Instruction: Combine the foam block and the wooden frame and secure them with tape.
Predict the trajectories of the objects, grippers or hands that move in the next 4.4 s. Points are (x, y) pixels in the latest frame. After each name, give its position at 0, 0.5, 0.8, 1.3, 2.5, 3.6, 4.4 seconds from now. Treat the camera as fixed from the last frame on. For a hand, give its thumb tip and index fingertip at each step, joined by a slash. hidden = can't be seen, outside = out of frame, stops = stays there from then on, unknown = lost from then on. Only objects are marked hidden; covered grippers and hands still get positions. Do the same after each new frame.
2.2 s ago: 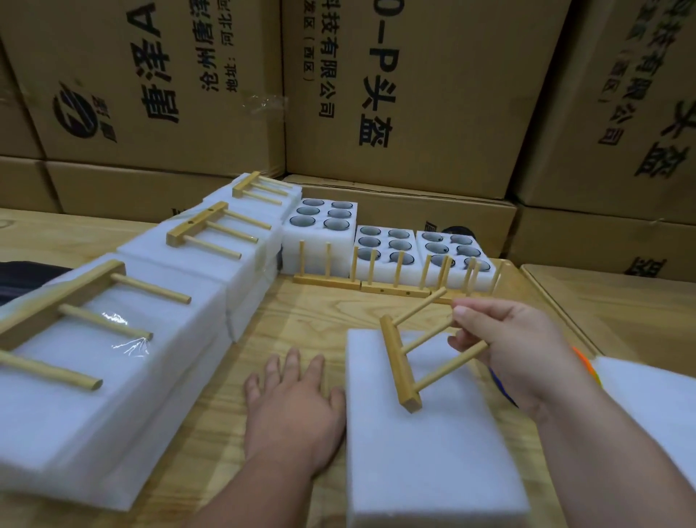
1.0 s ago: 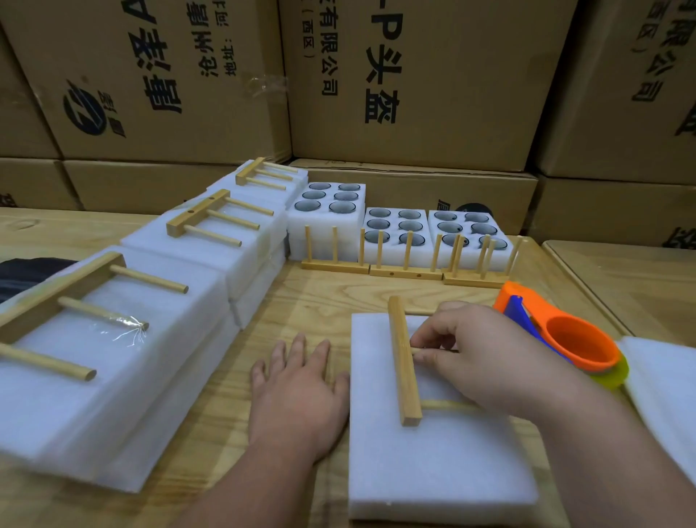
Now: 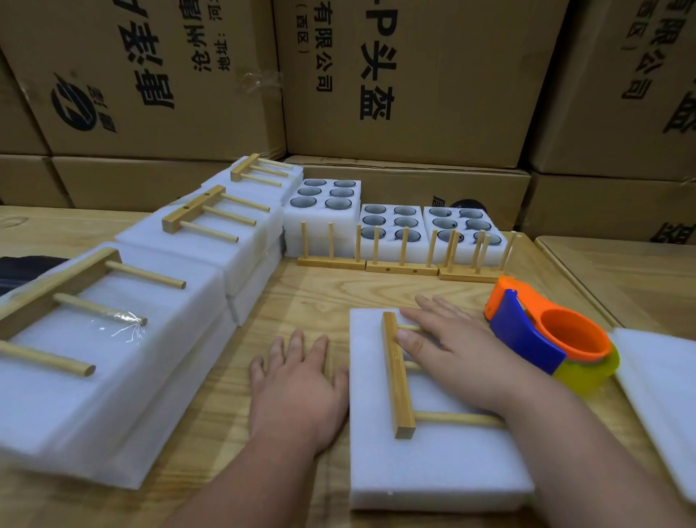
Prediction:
wooden frame with three pegs: (415, 372) (424, 385) stops
orange and blue tape dispenser: (552, 336) (552, 336) (544, 345) (569, 337) hidden hidden hidden
left hand: (342, 359)/(321, 326) (342, 362)/(322, 330) (342, 360)/(322, 329) (338, 362)/(318, 331) outside/(448, 282) unknown
right hand: (398, 329)/(394, 302) (403, 337)/(402, 315) (518, 283)/(539, 301) (537, 328)/(560, 347) (654, 320)/(502, 312) outside/(515, 399) (522, 525)/(495, 426)

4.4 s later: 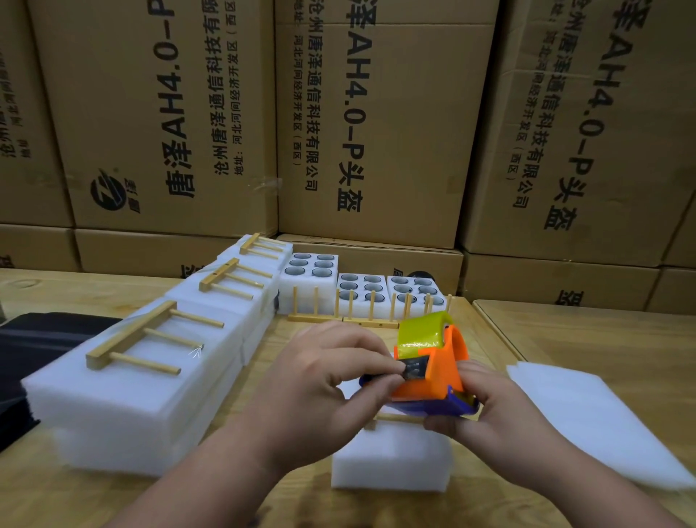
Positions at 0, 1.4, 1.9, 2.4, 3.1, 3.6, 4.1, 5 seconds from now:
orange and blue tape dispenser: (427, 367) (458, 329) (476, 325) (421, 296) (369, 291) (377, 297) (392, 301) (444, 364)
left hand: (396, 371)/(400, 367) (342, 291)/(336, 298) (307, 327)/(308, 338) (314, 372)/(316, 386) (321, 392)/(323, 408) (333, 404)/(329, 424) (323, 415)/(329, 428) (419, 400)/(378, 341)
right hand: (426, 428)/(415, 386) (470, 367)/(469, 355) (478, 322)/(482, 313) (397, 261)/(417, 269) (347, 263)/(368, 263) (351, 272)/(367, 269) (364, 277)/(381, 275) (425, 336)/(443, 346)

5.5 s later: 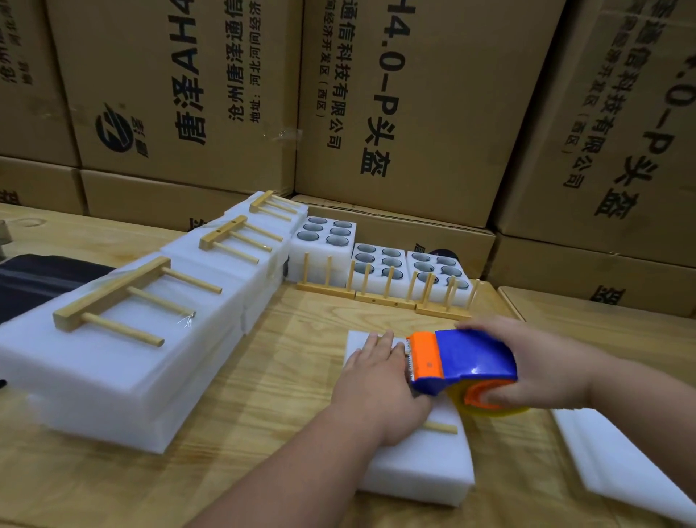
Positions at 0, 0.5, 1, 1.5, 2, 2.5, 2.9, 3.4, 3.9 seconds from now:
orange and blue tape dispenser: (473, 370) (499, 367) (560, 395) (528, 403) (551, 404) (524, 409) (501, 379) (492, 386) (546, 387)
left hand: (429, 387)/(402, 333) (412, 374)/(400, 331) (421, 385)/(416, 336) (415, 371)/(420, 345) (414, 374)/(418, 347) (413, 372)/(420, 348) (415, 373)/(422, 349) (414, 375)/(426, 354) (414, 372)/(421, 355)
right hand: (480, 408)/(454, 328) (530, 390)/(478, 320) (595, 427)/(533, 345) (545, 409)/(489, 344) (564, 436)/(530, 346) (531, 408)/(469, 353) (496, 371)/(451, 351) (481, 378)/(473, 365) (531, 415)/(515, 352)

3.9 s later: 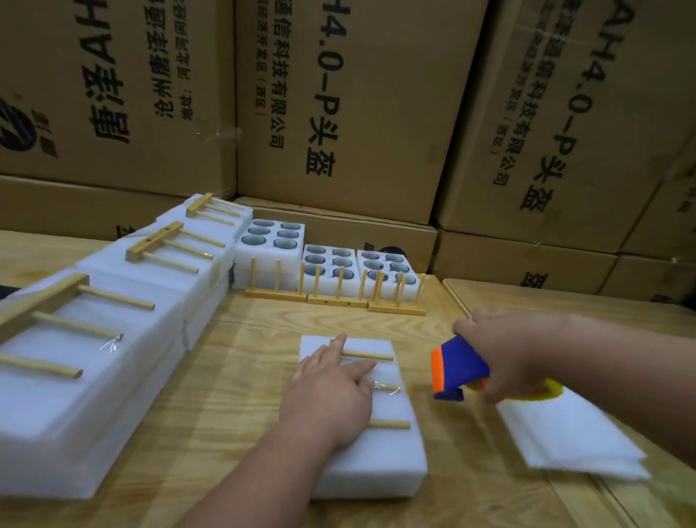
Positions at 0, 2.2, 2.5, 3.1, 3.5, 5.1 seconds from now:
wooden frame with three pegs: (365, 385) (355, 385) (358, 382) (371, 363) (305, 353) (247, 305)
covered white foam block: (359, 420) (360, 417) (363, 415) (351, 394) (300, 388) (242, 327)
orange and blue tape dispenser: (486, 370) (442, 375) stops
left hand: (367, 370)/(373, 352) (301, 410)/(285, 408) (322, 407)/(320, 419) (358, 402)/(331, 386) (275, 377)/(283, 388) (307, 388)/(286, 391)

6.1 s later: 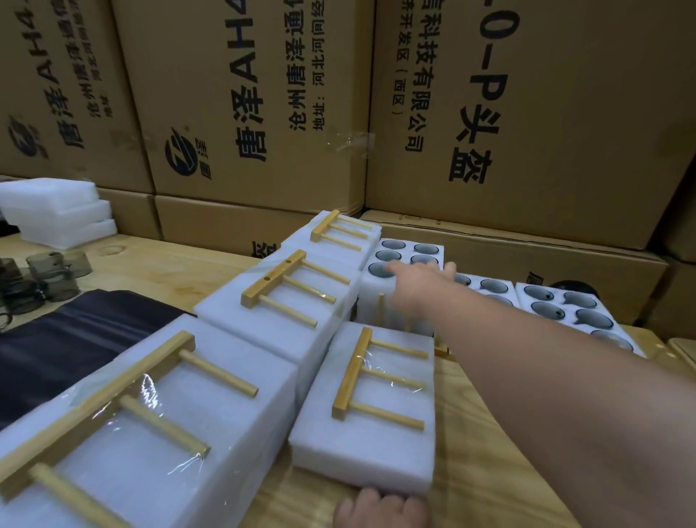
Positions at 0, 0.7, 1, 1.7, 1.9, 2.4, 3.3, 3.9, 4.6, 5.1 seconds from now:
foam block holding six glass cups: (405, 269) (408, 247) (434, 259) (550, 368) (579, 517) outside outside outside outside outside
right hand: (399, 296)/(384, 275) (411, 261)/(400, 236) (441, 264)/(429, 236) (558, 393)/(545, 334) outside/(584, 500) outside (498, 520)/(506, 468) (509, 521)/(515, 475) outside outside

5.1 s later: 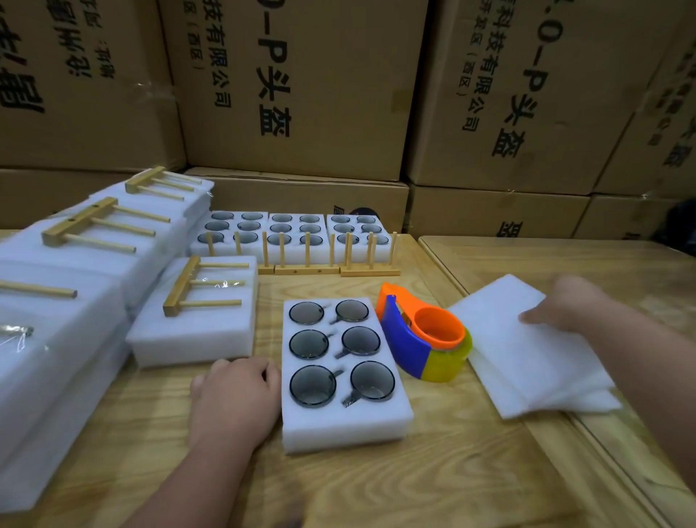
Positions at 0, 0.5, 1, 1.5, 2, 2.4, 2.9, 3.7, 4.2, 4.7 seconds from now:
orange and blue tape dispenser: (423, 333) (423, 333) (423, 333) (435, 310) stops
foam block holding six glass cups: (343, 370) (343, 370) (343, 370) (343, 370) (343, 370) (343, 370) (343, 370) (348, 429) stops
thin white foam sheet: (527, 340) (442, 251) (341, 354) (342, 357) (340, 358) (344, 359) stops
left hand: (260, 360)/(261, 388) (262, 359)/(257, 388) (260, 363)/(263, 386) (261, 362)/(264, 385) (259, 356)/(272, 342) (271, 357)/(277, 344) (272, 358)/(280, 348) (274, 352)/(282, 344) (274, 350)/(282, 346) (261, 365)/(272, 372)
right hand: (520, 323)/(554, 308) (454, 223)/(455, 230) (358, 324)/(379, 299) (384, 306)/(396, 290) (385, 331)/(375, 322) (395, 327)/(378, 327) (387, 333)/(379, 326) (388, 329)/(379, 322) (387, 331)/(379, 326) (405, 338)/(397, 331)

